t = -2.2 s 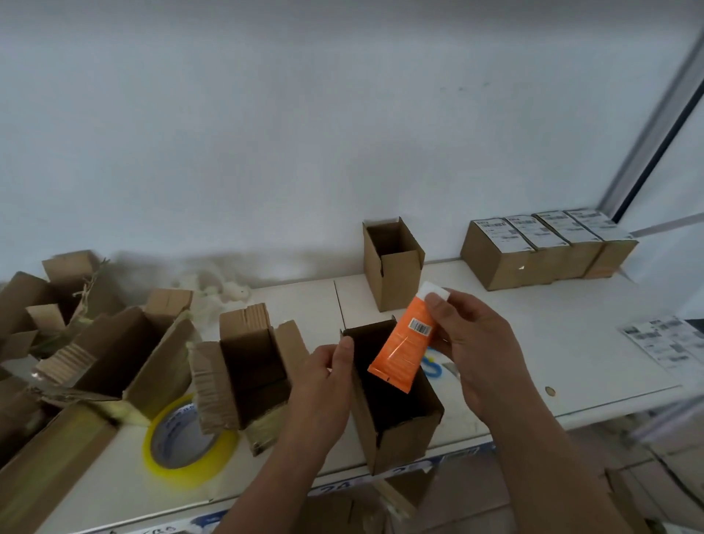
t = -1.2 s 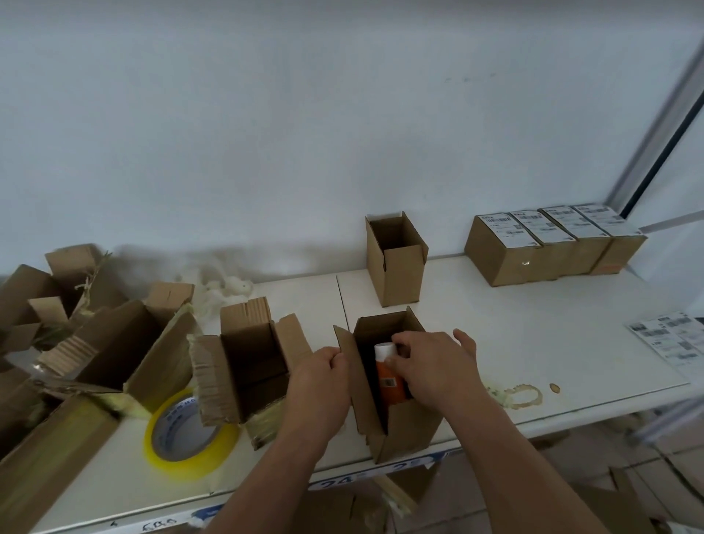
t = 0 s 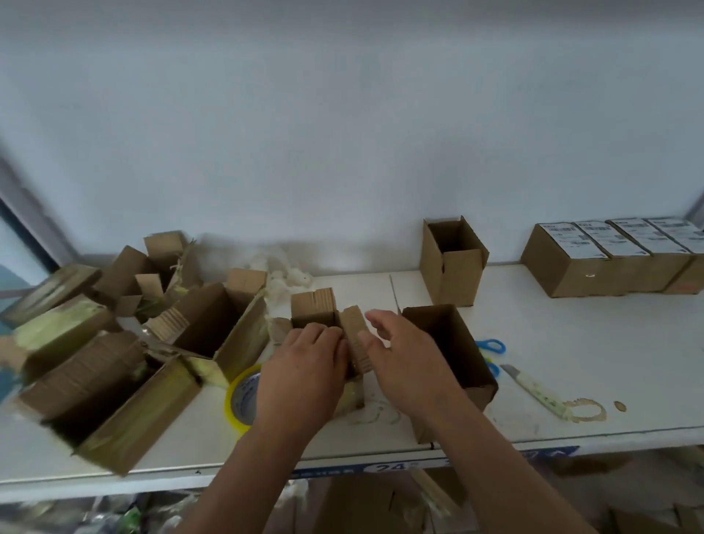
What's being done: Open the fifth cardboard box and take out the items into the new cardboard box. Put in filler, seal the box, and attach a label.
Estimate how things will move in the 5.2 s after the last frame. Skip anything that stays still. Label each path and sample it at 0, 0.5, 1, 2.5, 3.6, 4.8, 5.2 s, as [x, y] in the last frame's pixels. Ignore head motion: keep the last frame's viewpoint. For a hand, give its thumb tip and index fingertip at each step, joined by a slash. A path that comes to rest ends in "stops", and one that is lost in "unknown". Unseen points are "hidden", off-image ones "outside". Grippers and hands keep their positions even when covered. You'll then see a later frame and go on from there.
worn opened cardboard box: [321, 347] [316, 359] [254, 364] outside [20, 422] stops
crumpled white plastic filler: [294, 276] [294, 276] hidden hidden [301, 276] [387, 285] [431, 309]
left hand: [344, 349]/[342, 351] [305, 367]/[307, 365] [178, 405]/[178, 408] outside [304, 318]/[301, 319] [375, 337]/[365, 369] [406, 323]/[400, 360]
right hand: [362, 326]/[361, 306] [345, 352]/[360, 351] [303, 339]/[329, 325] outside [307, 281]/[314, 282] [377, 281]/[385, 256] [439, 316]/[436, 310]

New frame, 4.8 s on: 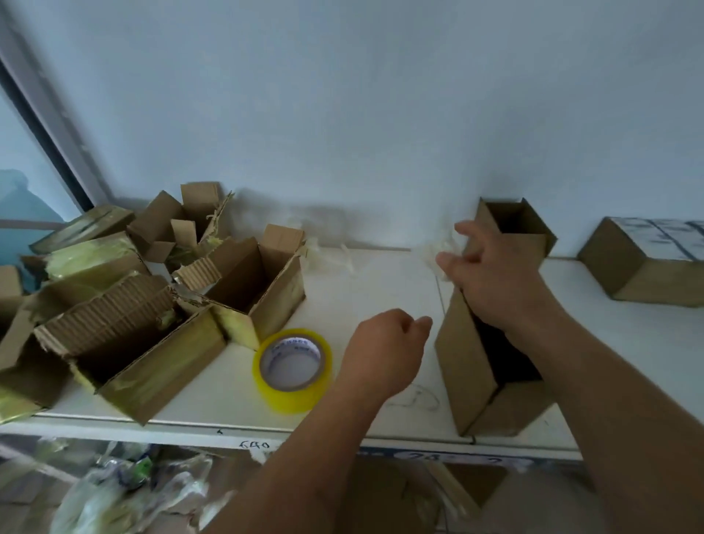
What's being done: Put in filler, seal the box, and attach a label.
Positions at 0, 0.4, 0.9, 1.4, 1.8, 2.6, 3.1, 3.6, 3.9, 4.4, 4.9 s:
small new cardboard box: [489, 372] [489, 372] [500, 380] [495, 375] [475, 369] [457, 365] [454, 359] [417, 360] [411, 366] [406, 370] [403, 355]
crumpled white plastic filler: [440, 259] [502, 291] [490, 323] [484, 351] hidden hidden hidden hidden hidden [386, 374] [386, 374]
left hand: [425, 313]/[411, 346] [467, 299]/[451, 342] [494, 337]/[479, 366] [448, 348]/[467, 365] [423, 346]/[441, 366] [401, 327]/[412, 350] [396, 323]/[398, 344] [363, 324]/[361, 346] [384, 340]/[389, 323] [418, 414]/[373, 311] [412, 358]/[377, 274]
right hand: [440, 248]/[448, 222] [508, 295]/[500, 290] [494, 345]/[494, 345] [482, 359]/[460, 341] [462, 362]/[446, 358] [408, 280]/[409, 333] [408, 265]/[421, 319] [416, 291]/[420, 315] [410, 280]/[397, 312] [443, 289]/[435, 330] [417, 251]/[395, 279]

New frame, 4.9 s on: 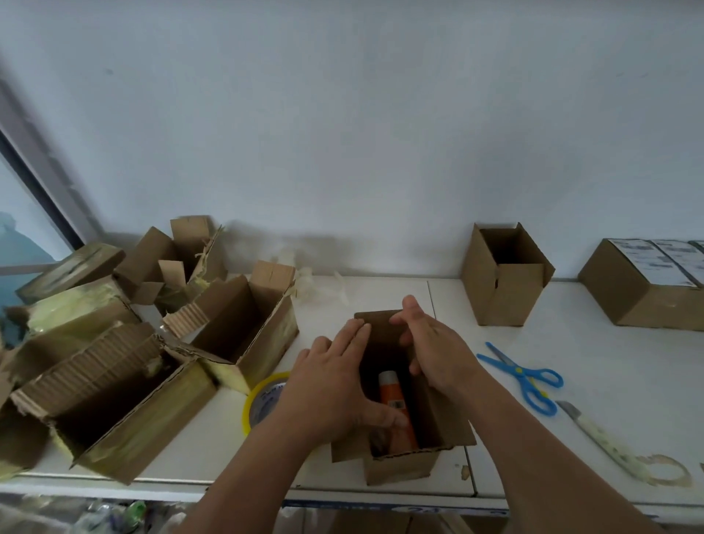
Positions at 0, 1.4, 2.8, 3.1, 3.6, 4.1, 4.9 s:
small new cardboard box: [398, 407] [337, 366] [397, 420] [403, 419] [410, 415] [410, 412] [406, 410]
crumpled white plastic filler: [301, 281] [275, 256] [406, 387] [411, 399] [417, 415] [412, 421] [420, 414]
left hand: [408, 412]/[370, 316] [287, 268]/[299, 265] [364, 347]/[372, 360] [360, 353]/[364, 370] [360, 358]/[366, 368] [363, 356]/[367, 348] [369, 346]/[374, 349]
right hand: [410, 298]/[388, 321] [289, 276]/[287, 266] [409, 361]/[419, 357] [420, 376]/[423, 373] [428, 382]/[418, 372] [391, 374]/[436, 366] [424, 370]/[438, 362]

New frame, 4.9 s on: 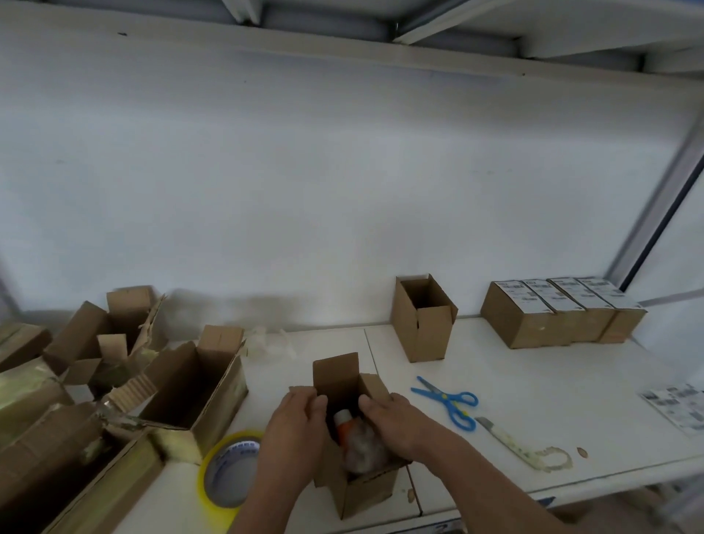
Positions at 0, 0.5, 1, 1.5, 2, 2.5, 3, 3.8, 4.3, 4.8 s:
small new cardboard box: [354, 443] [361, 442] [366, 445] [374, 443] [372, 445] [364, 446] [365, 444] [360, 442] [372, 464] [372, 464]
yellow tape roll: [234, 475] [234, 475] [234, 475] [234, 475] [234, 475] [234, 475] [234, 475] [234, 475] [241, 472] [305, 404]
left hand: [318, 391]/[322, 393] [337, 363]/[326, 346] [333, 362]/[340, 386] [354, 352]/[361, 360] [322, 372]/[321, 368] [343, 373]/[337, 383] [343, 375]/[338, 386] [320, 381]/[310, 376] [267, 496]/[249, 501] [312, 409]/[310, 413]
right hand: [366, 406]/[378, 398] [374, 474]/[374, 400] [367, 446]/[380, 381] [369, 428]/[382, 377] [377, 397]/[365, 381] [357, 427]/[355, 403] [355, 433]/[382, 405] [349, 435]/[383, 398] [345, 427]/[383, 379] [375, 402]/[379, 361]

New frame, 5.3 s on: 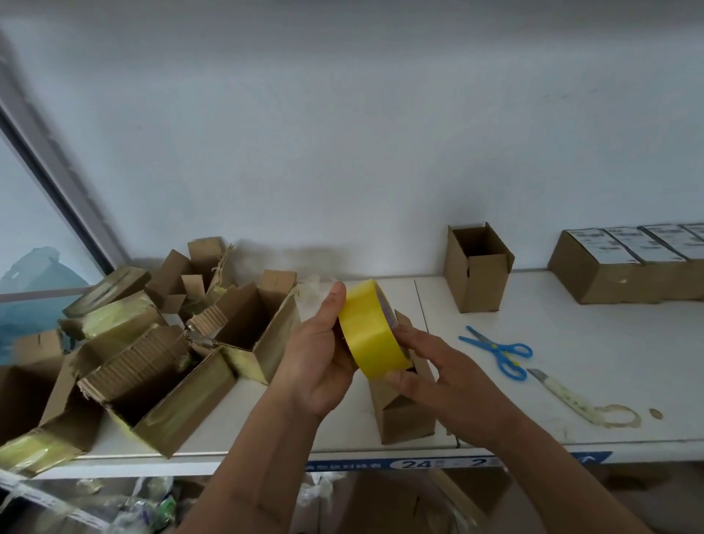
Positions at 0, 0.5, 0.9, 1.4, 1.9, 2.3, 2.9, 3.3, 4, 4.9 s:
small new cardboard box: [401, 399] [401, 399] [401, 399] [401, 399] [401, 399] [401, 399] [401, 399] [401, 399] [401, 399] [388, 377]
yellow tape roll: [374, 329] [414, 304] [413, 312] [403, 316] [402, 326] [412, 327] [440, 338] [442, 386] [419, 360] [414, 357]
left hand: [344, 286]/[370, 299] [417, 342]/[415, 328] [417, 311]/[383, 258] [397, 304]/[389, 280] [383, 300]/[393, 304] [381, 279]/[392, 282] [384, 266]/[384, 279] [380, 303]/[379, 312] [381, 298]/[378, 303] [366, 333]/[372, 342]
right hand: [385, 367]/[386, 330] [430, 323]/[411, 313] [424, 345]/[407, 325] [416, 351]/[402, 316] [405, 363]/[403, 329] [420, 339]/[409, 330] [433, 306]/[442, 320] [409, 345]/[420, 354] [400, 316]/[407, 337] [396, 309]/[405, 331]

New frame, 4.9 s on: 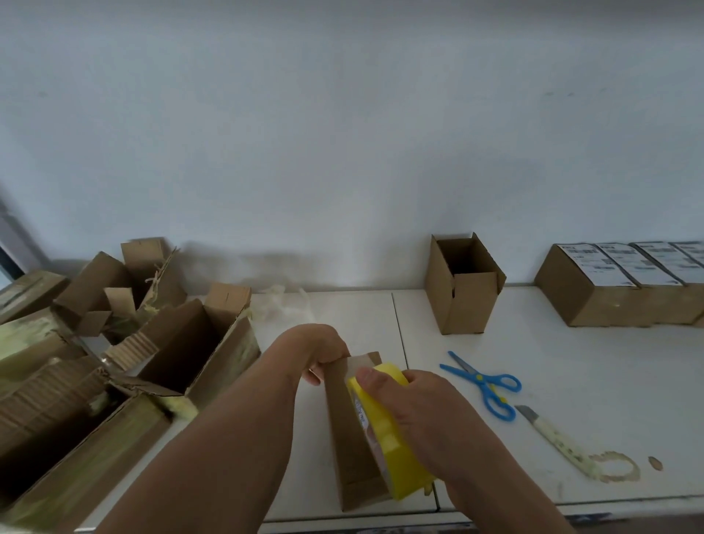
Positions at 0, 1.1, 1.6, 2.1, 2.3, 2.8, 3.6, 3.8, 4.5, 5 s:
small new cardboard box: [357, 432] [364, 448] [371, 449] [363, 442] [359, 437] [367, 404] [374, 398] stops
yellow tape roll: [391, 431] outside outside outside outside outside outside outside outside outside
cream utility knife: [561, 443] [561, 443] [561, 443] [561, 443] [561, 443] [561, 443] [561, 443] [561, 443] [549, 432] [530, 483]
left hand: [335, 362]/[341, 373] [399, 352]/[373, 357] [408, 360]/[376, 337] [414, 421]/[375, 382] [418, 473]/[368, 379] [424, 435]/[378, 358] [395, 395]/[360, 367] [368, 440]/[349, 465] [403, 475]/[395, 478] [389, 485]/[385, 493]
right hand: [369, 355]/[380, 378] [398, 448]/[407, 471] [388, 496]/[400, 516] [391, 514]/[391, 531] outside [392, 513]/[389, 522] [394, 498]/[396, 521] [399, 500]/[399, 511] [554, 460]/[557, 449] [535, 481]/[538, 469]

